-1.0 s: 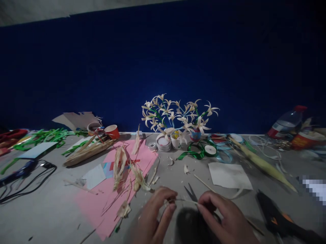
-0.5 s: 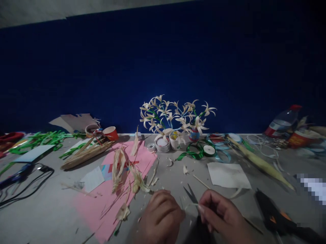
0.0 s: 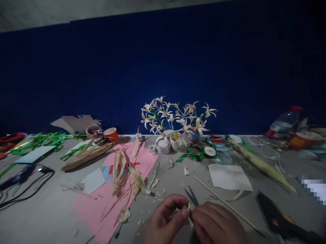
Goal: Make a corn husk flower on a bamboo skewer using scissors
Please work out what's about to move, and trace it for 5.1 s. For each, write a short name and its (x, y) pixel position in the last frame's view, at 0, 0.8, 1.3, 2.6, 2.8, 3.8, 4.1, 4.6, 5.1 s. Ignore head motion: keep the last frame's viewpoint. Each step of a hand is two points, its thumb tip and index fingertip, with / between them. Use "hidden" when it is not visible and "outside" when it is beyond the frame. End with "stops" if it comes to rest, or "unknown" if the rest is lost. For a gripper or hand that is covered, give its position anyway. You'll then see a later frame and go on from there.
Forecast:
thin corn husk strip: (190, 211) (188, 216) (188, 219) (185, 211) (185, 210) (191, 211) (192, 211) (198, 210) (194, 208)
left hand: (189, 210)/(188, 206) (187, 209)/(185, 214) (186, 212)/(185, 215) (185, 205)/(182, 212) (185, 209)/(181, 211) (186, 207)/(186, 207) (190, 213)/(190, 209) (193, 228)/(194, 212) (193, 205)/(193, 216)
right hand: (200, 218)/(190, 219) (193, 216)/(194, 230) (194, 215)/(192, 217) (193, 214)/(186, 216) (192, 214)/(184, 214) (196, 207)/(192, 213) (197, 206)/(195, 212) (205, 202)/(203, 210) (198, 205)/(197, 214)

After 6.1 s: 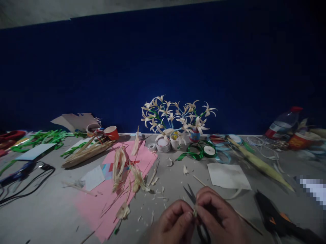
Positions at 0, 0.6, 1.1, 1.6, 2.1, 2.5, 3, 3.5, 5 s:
thin corn husk strip: (195, 213) (196, 195) (195, 193) (196, 195) (196, 195) (196, 195) (194, 200) (177, 188) (183, 200)
left hand: (192, 211)/(191, 221) (200, 194)/(195, 200) (195, 191)/(192, 199) (196, 194)/(192, 206) (198, 194)/(194, 204) (195, 198)/(193, 200) (193, 203)/(189, 205) (176, 188)/(174, 189) (185, 197)/(182, 201)
right hand: (197, 204)/(200, 215) (197, 187)/(199, 195) (198, 186)/(199, 189) (199, 187)/(201, 193) (199, 191)/(201, 199) (200, 191)/(199, 192) (197, 202)/(197, 208) (184, 200)/(184, 201) (194, 216)/(194, 214)

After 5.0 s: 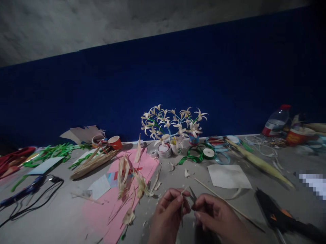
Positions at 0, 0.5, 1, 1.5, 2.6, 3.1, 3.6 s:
thin corn husk strip: (182, 199) (186, 201) (185, 198) (183, 197) (188, 202) (187, 202) (183, 200)
left hand: (184, 196)/(182, 201) (187, 197)/(185, 200) (186, 197)/(183, 194) (182, 191)/(183, 198) (186, 198)/(186, 205) (184, 199)/(185, 206) (181, 194)/(183, 198)

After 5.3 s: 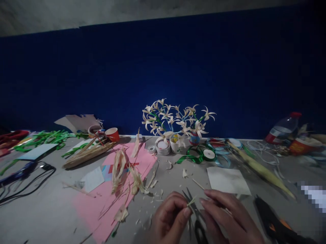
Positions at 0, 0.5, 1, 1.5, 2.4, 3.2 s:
thin corn husk strip: (190, 205) (192, 212) (194, 214) (195, 217) (198, 224) (198, 224)
left hand: (189, 208)/(189, 219) (191, 213)/(191, 225) (192, 213)/(192, 224) (196, 217)/(191, 226) (198, 226)/(194, 232) (200, 226)/(194, 230)
right hand: (208, 212)/(198, 204) (202, 213)/(193, 214) (200, 214)/(198, 220) (196, 219)/(196, 218) (200, 219)/(200, 227) (199, 217)/(199, 225)

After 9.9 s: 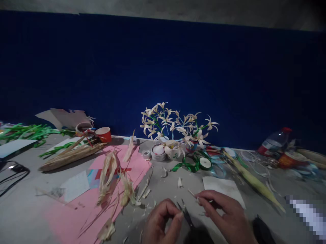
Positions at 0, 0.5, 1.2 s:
thin corn husk strip: (181, 211) (194, 217) (195, 222)
left hand: (180, 210)/(177, 223) (188, 218)/(188, 232) (190, 222)/(189, 237)
right hand: (200, 198)/(195, 198) (209, 211)/(211, 201) (206, 224)/(210, 219)

